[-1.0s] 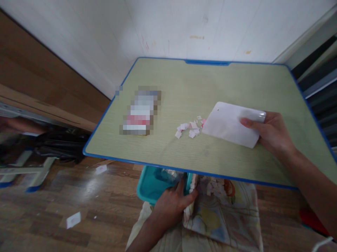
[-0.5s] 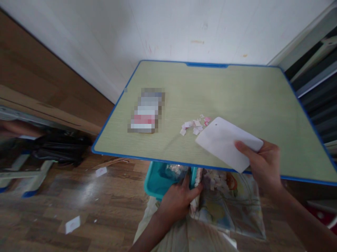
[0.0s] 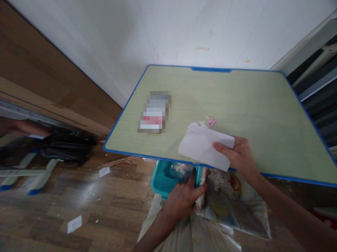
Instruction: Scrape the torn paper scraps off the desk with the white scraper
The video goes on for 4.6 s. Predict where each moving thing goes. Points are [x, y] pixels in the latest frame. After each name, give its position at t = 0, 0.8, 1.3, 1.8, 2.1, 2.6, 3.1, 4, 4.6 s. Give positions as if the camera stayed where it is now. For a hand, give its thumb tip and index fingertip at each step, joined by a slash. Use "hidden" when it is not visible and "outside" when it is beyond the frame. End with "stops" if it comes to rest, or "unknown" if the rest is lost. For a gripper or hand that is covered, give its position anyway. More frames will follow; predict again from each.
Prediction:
white plastic scraper: [206, 146] [190, 154] [196, 154] [244, 98] [236, 100] [231, 108] [241, 109] [240, 115] [249, 114]
bright pink paper scrap: [212, 122] [212, 122] [212, 122] [212, 122] [212, 122] [212, 122] [216, 127] [214, 139] [218, 146]
left hand: [197, 201]/[207, 183] [197, 201]/[207, 183] [196, 202]/[207, 184] [193, 200]/[207, 184] [189, 199]/[206, 183] stops
right hand: [215, 145]/[213, 145] [200, 151]/[198, 152] [203, 153]/[211, 159] [252, 97]/[248, 93] [246, 95]/[243, 92] [240, 105]/[238, 105] [250, 104]/[247, 106] [248, 113]/[247, 112] [256, 111]/[257, 110]

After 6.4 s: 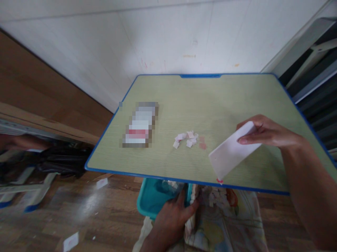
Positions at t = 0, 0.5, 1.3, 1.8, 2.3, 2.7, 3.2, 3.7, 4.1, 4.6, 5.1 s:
white plastic scraper: [234, 150] [248, 129] [242, 162] [224, 121] [211, 138] [227, 134] [206, 142] [207, 143] [235, 137] [188, 154] [177, 161]
dull pink paper scrap: [202, 143] [202, 143] [202, 143] [202, 143] [201, 161] [201, 161] [190, 170] [186, 169] [186, 168] [182, 171] [181, 177]
white paper scrap: [221, 153] [221, 153] [226, 172] [231, 186] stops
left hand: [179, 219]/[196, 201] [180, 217]/[197, 200] [180, 218]/[197, 200] [181, 218]/[197, 200] [179, 218]/[196, 200] [180, 218]/[197, 201] [180, 218]/[197, 200] [181, 218]/[197, 200] [180, 219]/[199, 199] [185, 219]/[200, 200] [191, 220]/[201, 199]
right hand: [242, 144]/[240, 142] [255, 124]/[254, 121] [246, 148]/[245, 146] [231, 116]/[228, 115] [218, 131]/[214, 131] [232, 126]/[229, 129] [214, 136]/[210, 135] [214, 137]/[210, 137] [244, 136]/[241, 133] [196, 151]/[198, 155] [185, 157]/[187, 160]

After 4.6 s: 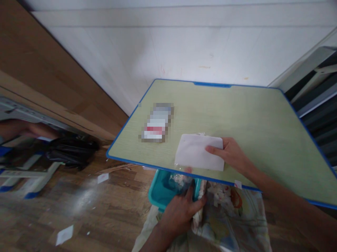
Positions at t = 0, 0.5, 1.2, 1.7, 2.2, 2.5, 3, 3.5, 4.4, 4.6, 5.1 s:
white plastic scraper: [200, 152] [190, 157] [243, 155] [261, 174] [248, 138] [230, 124] [230, 124] [232, 120] [230, 124] [233, 124] [241, 120]
teal plastic bin: [173, 190] [173, 190] [173, 190] [173, 190] [173, 190] [172, 191] [171, 199] stops
left hand: [190, 214]/[206, 197] [196, 217]/[207, 196] [190, 214]/[206, 198] [187, 213]/[204, 197] [187, 211]/[205, 198] [188, 212]/[206, 200] [187, 232]/[206, 207] [188, 233]/[205, 210] [187, 220]/[204, 208] stops
right hand: [208, 149]/[208, 154] [198, 153]/[198, 157] [252, 152]/[250, 152] [267, 168]/[272, 174] [257, 136]/[254, 132] [239, 118]/[237, 116] [238, 119]/[235, 118] [240, 116]/[239, 113] [238, 121]/[236, 118] [240, 120]/[240, 119] [248, 114]/[246, 114]

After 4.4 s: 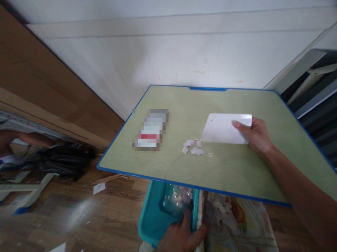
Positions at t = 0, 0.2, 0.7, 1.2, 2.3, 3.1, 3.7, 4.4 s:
white plastic scraper: [227, 129] [231, 129] [238, 124] [232, 128] [233, 137] [228, 149] [239, 159] [238, 137]
tiny printed paper scrap: [210, 155] [210, 155] [210, 155] [210, 155] [210, 163] [215, 179] [223, 189] hidden
tiny printed paper scrap: hidden hidden [208, 147] [209, 146] [211, 160] [221, 175] [234, 195] hidden
left hand: [187, 236]/[205, 221] [186, 238]/[205, 220] [186, 235]/[205, 218] [188, 229]/[204, 217] [182, 231]/[203, 214] [182, 231]/[202, 213] [182, 236]/[201, 214] [179, 240]/[202, 214]
right hand: [235, 125]/[233, 122] [238, 124]/[237, 122] [246, 118]/[244, 117] [238, 123]/[237, 121] [240, 132]/[239, 130] [236, 143]/[233, 141] [244, 150]/[242, 147] [244, 130]/[242, 129]

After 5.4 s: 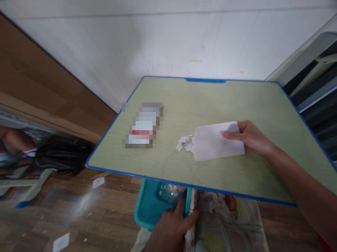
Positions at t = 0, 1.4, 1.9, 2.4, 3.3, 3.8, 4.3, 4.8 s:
white plastic scraper: [219, 141] [222, 131] [220, 132] [223, 131] [231, 137] [220, 135] [230, 142] [231, 154]
white paper scrap: hidden hidden [194, 152] [203, 161] [203, 161] [203, 161] [212, 173] [214, 184]
white paper scrap: hidden hidden hidden [196, 152] [210, 166] [210, 166] [219, 175] [226, 188]
right hand: [225, 136]/[223, 136] [230, 127]/[227, 125] [229, 129]/[226, 126] [230, 128]/[227, 124] [235, 132]/[236, 131] [228, 131]/[226, 128] [233, 135]/[233, 133] [237, 146]/[234, 144]

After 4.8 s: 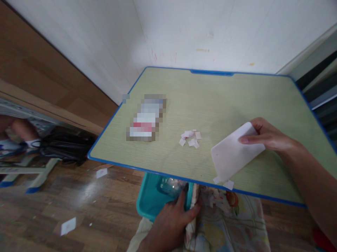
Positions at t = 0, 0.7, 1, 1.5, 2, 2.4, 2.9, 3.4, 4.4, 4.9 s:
white plastic scraper: [236, 150] [238, 154] [233, 152] [228, 145] [221, 148] [223, 150] [237, 156] [217, 146] [208, 145] [209, 149]
white paper scrap: [217, 181] [217, 180] [219, 187] [222, 185] [222, 185] [222, 185] hidden hidden hidden hidden
right hand: [243, 142]/[240, 140] [244, 144]/[242, 142] [241, 145]/[237, 142] [236, 140]/[234, 138] [231, 144]/[228, 142] [232, 146]/[229, 144] [242, 146]/[241, 145] [225, 142]/[223, 141] [219, 143]/[214, 141] [219, 147]/[217, 145]

